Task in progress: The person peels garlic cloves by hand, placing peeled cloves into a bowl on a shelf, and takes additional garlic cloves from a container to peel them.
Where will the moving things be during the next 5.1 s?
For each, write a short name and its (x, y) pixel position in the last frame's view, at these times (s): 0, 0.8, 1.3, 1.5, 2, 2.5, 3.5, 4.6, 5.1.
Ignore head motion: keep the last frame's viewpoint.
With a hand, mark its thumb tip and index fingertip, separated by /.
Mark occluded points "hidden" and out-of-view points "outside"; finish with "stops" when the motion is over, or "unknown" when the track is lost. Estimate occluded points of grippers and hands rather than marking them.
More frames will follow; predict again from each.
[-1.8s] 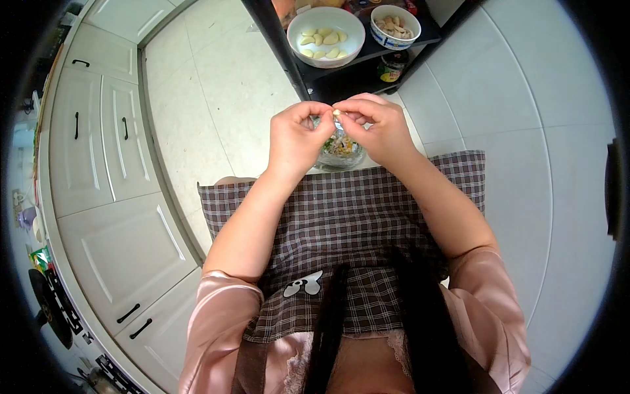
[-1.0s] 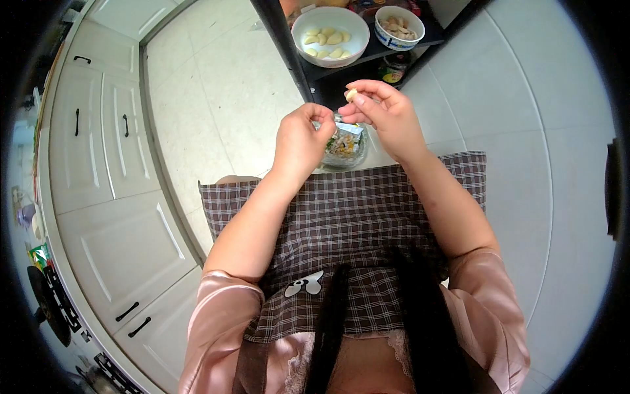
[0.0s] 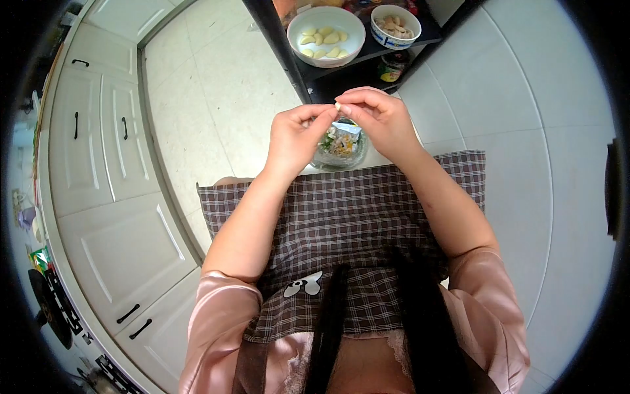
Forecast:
left hand: (336, 114)/(337, 111) (329, 115)/(330, 115) (335, 113)/(333, 111) (334, 112)/(336, 110) (327, 119)/(328, 119) (334, 113)/(335, 112) (330, 117)/(332, 117) (331, 111)/(332, 108) (328, 110)/(323, 110)

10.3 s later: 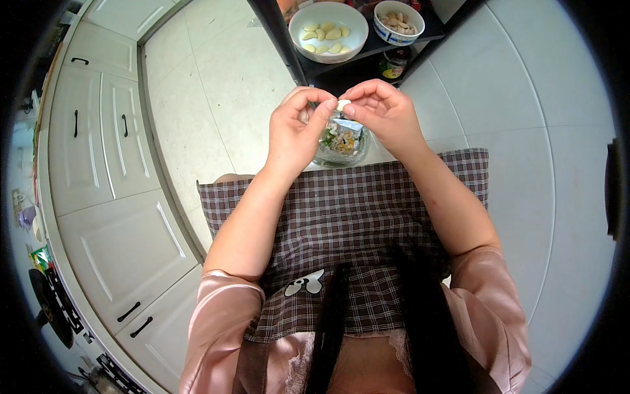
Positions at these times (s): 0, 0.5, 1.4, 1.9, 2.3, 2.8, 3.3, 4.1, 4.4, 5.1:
small garlic clove: (344, 104) (346, 100) (345, 100) (342, 102) (337, 109) (337, 107) (341, 103) (349, 76) hidden hidden
plump garlic clove: hidden hidden hidden (302, 117) (303, 117) (303, 116) (300, 115) (322, 115) (329, 115) (337, 118)
left hand: (336, 107)/(332, 100) (337, 113)/(333, 103) (341, 114)/(338, 103) (338, 109)/(336, 101) (337, 112)/(335, 106) (329, 111)/(332, 104) (325, 104)/(331, 96) (337, 126)/(338, 108) (341, 117)/(341, 97) (342, 127)/(339, 110)
right hand: (349, 109)/(349, 96) (353, 107)/(353, 90) (353, 108)/(353, 89) (347, 110)/(341, 97) (348, 115)/(341, 104) (349, 114)/(343, 104) (347, 110)/(346, 99) (356, 84)/(352, 77) (348, 71)/(343, 49) (341, 119)/(340, 115)

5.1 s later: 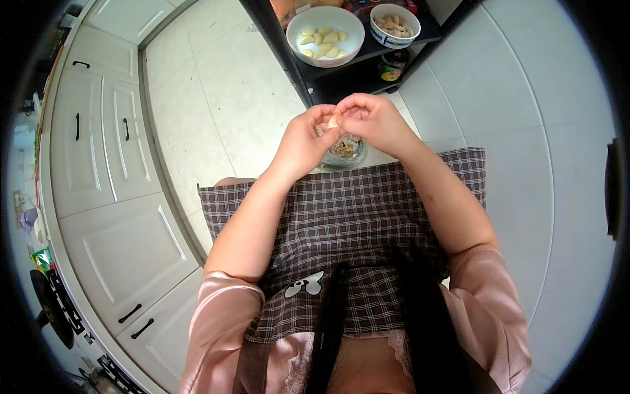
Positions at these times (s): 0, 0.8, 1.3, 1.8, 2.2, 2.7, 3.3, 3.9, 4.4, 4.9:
plump garlic clove: (335, 121) (346, 111) (343, 114) (336, 121) (347, 101) (344, 108) (338, 119) (345, 106) (348, 102) (339, 115)
left hand: (340, 131)/(336, 113) (330, 124)/(333, 116) (336, 117)/(338, 117) (331, 120)/(333, 122) (321, 112)/(322, 111) (332, 118)/(330, 115) (331, 117)/(332, 118) (325, 112)/(326, 113) (333, 128)/(332, 126) (333, 115)/(332, 111)
right hand: (338, 122)/(337, 118) (346, 121)/(344, 114) (343, 121)/(342, 113) (341, 127)/(337, 118) (350, 108)/(345, 95) (345, 114)/(338, 102) (338, 125)/(338, 118) (348, 107)/(345, 97) (349, 108)/(346, 97) (339, 118)/(336, 113)

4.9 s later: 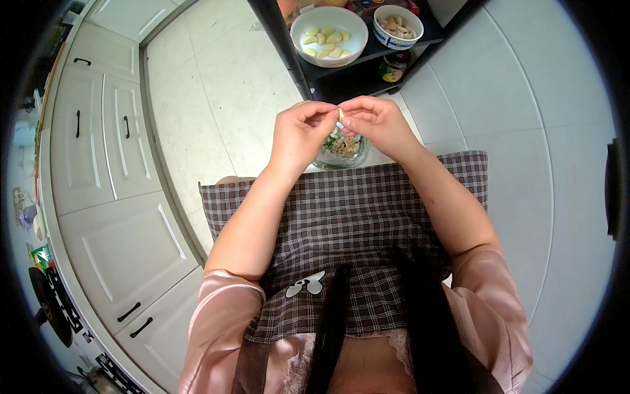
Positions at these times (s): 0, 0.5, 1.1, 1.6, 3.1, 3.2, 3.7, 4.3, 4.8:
plump garlic clove: (342, 115) (339, 115) (345, 101) (345, 107) (346, 108) (344, 110) (348, 112) (344, 113) (342, 112)
left hand: (336, 115)/(335, 111) (332, 114)/(330, 114) (329, 123)/(326, 124) (337, 123)/(335, 120) (334, 120)/(334, 117) (334, 119)/(332, 120) (332, 120)/(330, 119) (312, 105)/(313, 103) (335, 116)/(333, 116)
right hand: (342, 118)/(339, 113) (343, 120)/(337, 114) (350, 112)/(344, 96) (347, 114)/(345, 101) (347, 111)/(346, 102) (345, 114)/(344, 104) (345, 121)/(342, 104) (346, 121)/(338, 107) (348, 120)/(343, 110)

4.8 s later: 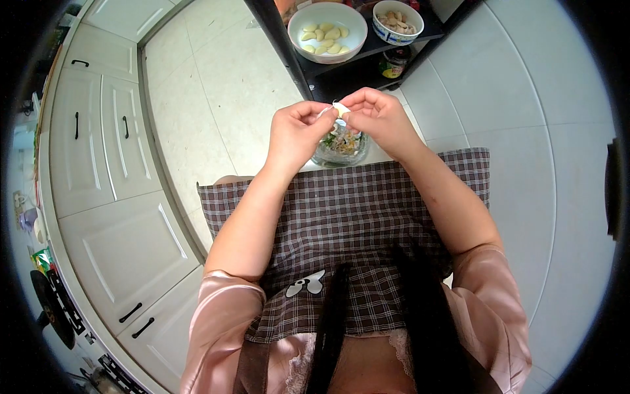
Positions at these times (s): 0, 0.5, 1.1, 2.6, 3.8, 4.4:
left hand: (333, 113)/(331, 113) (333, 111)/(335, 110) (330, 109)/(333, 110) (347, 117)/(341, 116) (339, 116)/(337, 116) (347, 121)/(347, 115)
right hand: (346, 117)/(341, 107) (345, 117)/(342, 109) (343, 110)/(337, 102) (353, 99)/(342, 99) (349, 105)/(344, 103) (352, 108)/(349, 100)

